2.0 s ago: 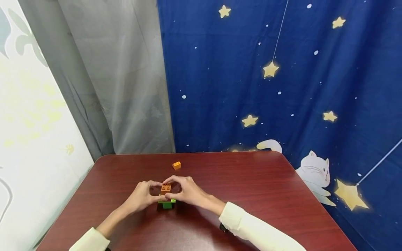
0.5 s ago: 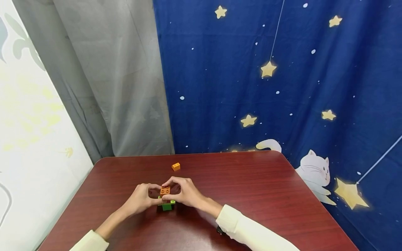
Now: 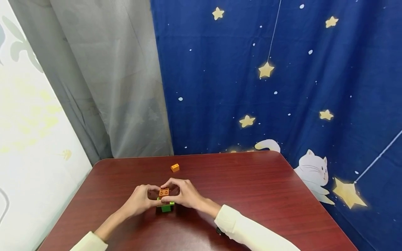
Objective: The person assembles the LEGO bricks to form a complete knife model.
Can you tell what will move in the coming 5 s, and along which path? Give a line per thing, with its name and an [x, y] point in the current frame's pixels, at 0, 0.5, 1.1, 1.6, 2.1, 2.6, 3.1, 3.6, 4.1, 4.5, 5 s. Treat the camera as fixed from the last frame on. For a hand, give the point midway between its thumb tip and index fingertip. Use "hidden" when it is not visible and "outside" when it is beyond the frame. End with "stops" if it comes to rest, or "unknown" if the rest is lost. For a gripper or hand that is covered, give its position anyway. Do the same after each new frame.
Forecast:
right hand: [157, 195] [159, 193] [159, 193] [160, 194] [162, 194] [172, 185] [178, 179] [177, 172] [174, 167] [173, 170] [174, 174]

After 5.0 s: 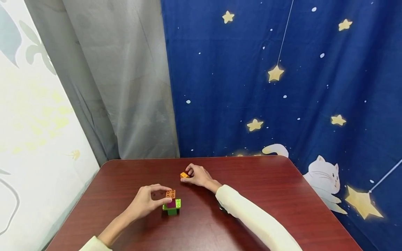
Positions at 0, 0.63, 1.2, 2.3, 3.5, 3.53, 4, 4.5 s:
yellow-orange curved LEGO brick: [184, 176] [184, 179] [187, 181] [187, 185] [177, 186] [177, 186] [174, 189] [173, 190]
right hand: [180, 177] [179, 180] [182, 182] [181, 187] [172, 188] [171, 188] [167, 191] [166, 192]

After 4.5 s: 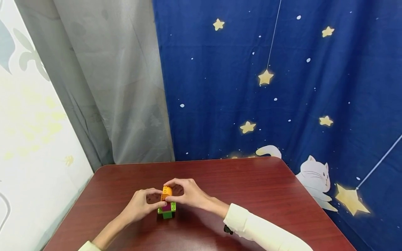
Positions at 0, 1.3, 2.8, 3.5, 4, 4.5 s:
green, purple and orange LEGO stack: [166, 207] [167, 208] [167, 208] [168, 207] [181, 203] [192, 198]
yellow-orange curved LEGO brick: [167, 192] [165, 193] [165, 193] [167, 191] [180, 184] [192, 178]
left hand: [162, 200] [163, 202] [162, 201] [165, 204] [176, 197] [187, 191]
right hand: [161, 194] [158, 196] [158, 196] [163, 196] [176, 188] [188, 185]

